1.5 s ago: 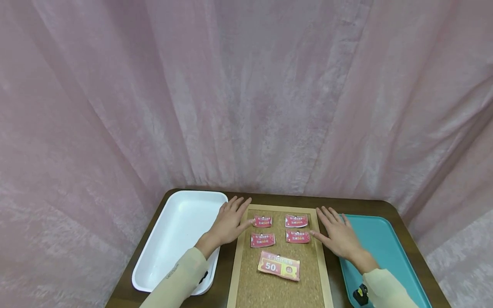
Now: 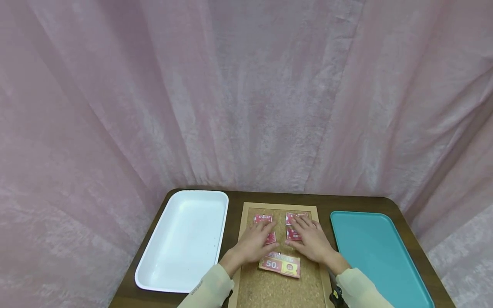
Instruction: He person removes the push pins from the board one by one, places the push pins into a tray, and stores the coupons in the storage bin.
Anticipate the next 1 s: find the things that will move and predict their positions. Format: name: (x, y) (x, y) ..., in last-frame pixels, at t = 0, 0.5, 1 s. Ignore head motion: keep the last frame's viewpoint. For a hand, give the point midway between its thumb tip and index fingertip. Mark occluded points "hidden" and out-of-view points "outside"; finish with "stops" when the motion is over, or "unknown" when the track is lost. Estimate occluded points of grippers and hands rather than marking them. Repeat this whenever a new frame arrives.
left hand: (275, 231) (273, 237) (269, 246)
right hand: (285, 230) (280, 239) (279, 248)

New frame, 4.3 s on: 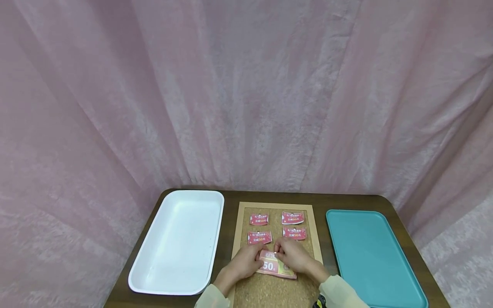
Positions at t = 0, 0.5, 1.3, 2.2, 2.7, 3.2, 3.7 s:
small push pin: (275, 252) (274, 252) hidden hidden (274, 251) (279, 252) (287, 249)
right hand: (273, 253) (272, 252) (272, 253) (271, 253) (271, 251) (277, 252) (284, 248)

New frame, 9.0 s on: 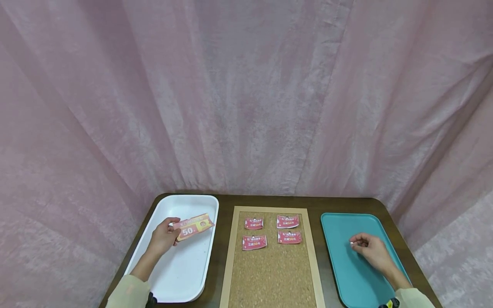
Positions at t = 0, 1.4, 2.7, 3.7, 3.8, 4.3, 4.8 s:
large pink and yellow 50 coupon: (193, 227) (192, 239) stops
left hand: (178, 225) (181, 235) (192, 215) (223, 211) (226, 211) (243, 213) (252, 216)
right hand: (346, 243) (346, 250) (336, 249) (317, 239) (316, 238) (312, 237) (308, 234)

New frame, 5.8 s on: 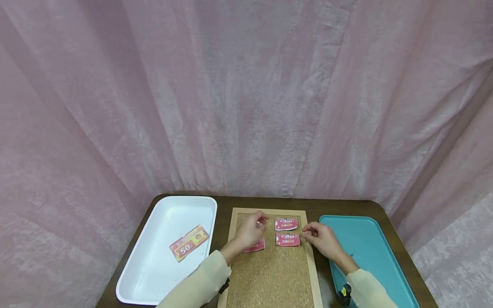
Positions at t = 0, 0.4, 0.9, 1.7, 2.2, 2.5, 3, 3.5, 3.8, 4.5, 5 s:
left hand: (264, 222) (266, 224) (271, 226) (272, 231) (274, 234) (274, 235) (276, 235) stops
right hand: (300, 232) (297, 231) (295, 231) (289, 232) stops

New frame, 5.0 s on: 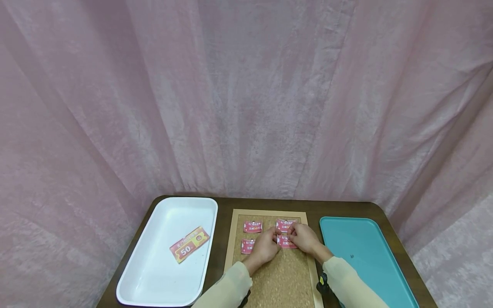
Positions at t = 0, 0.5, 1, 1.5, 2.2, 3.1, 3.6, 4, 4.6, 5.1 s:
small pink coupon: (287, 243) (287, 243) (287, 243) (286, 243) (286, 243) (286, 239) (281, 235) (278, 230) (272, 226) (269, 228)
small push pin: (289, 236) (288, 236) (289, 237) (288, 236) (288, 236) (298, 232) (302, 231) (307, 232) (316, 232) (323, 234)
left hand: (277, 239) (277, 240) (277, 240) (277, 240) (277, 240) (275, 235) (271, 232) (267, 227) (261, 223) (258, 225)
right hand: (286, 236) (285, 236) (286, 236) (285, 238) (285, 236) (294, 231) (299, 230) (304, 231) (312, 231) (320, 234)

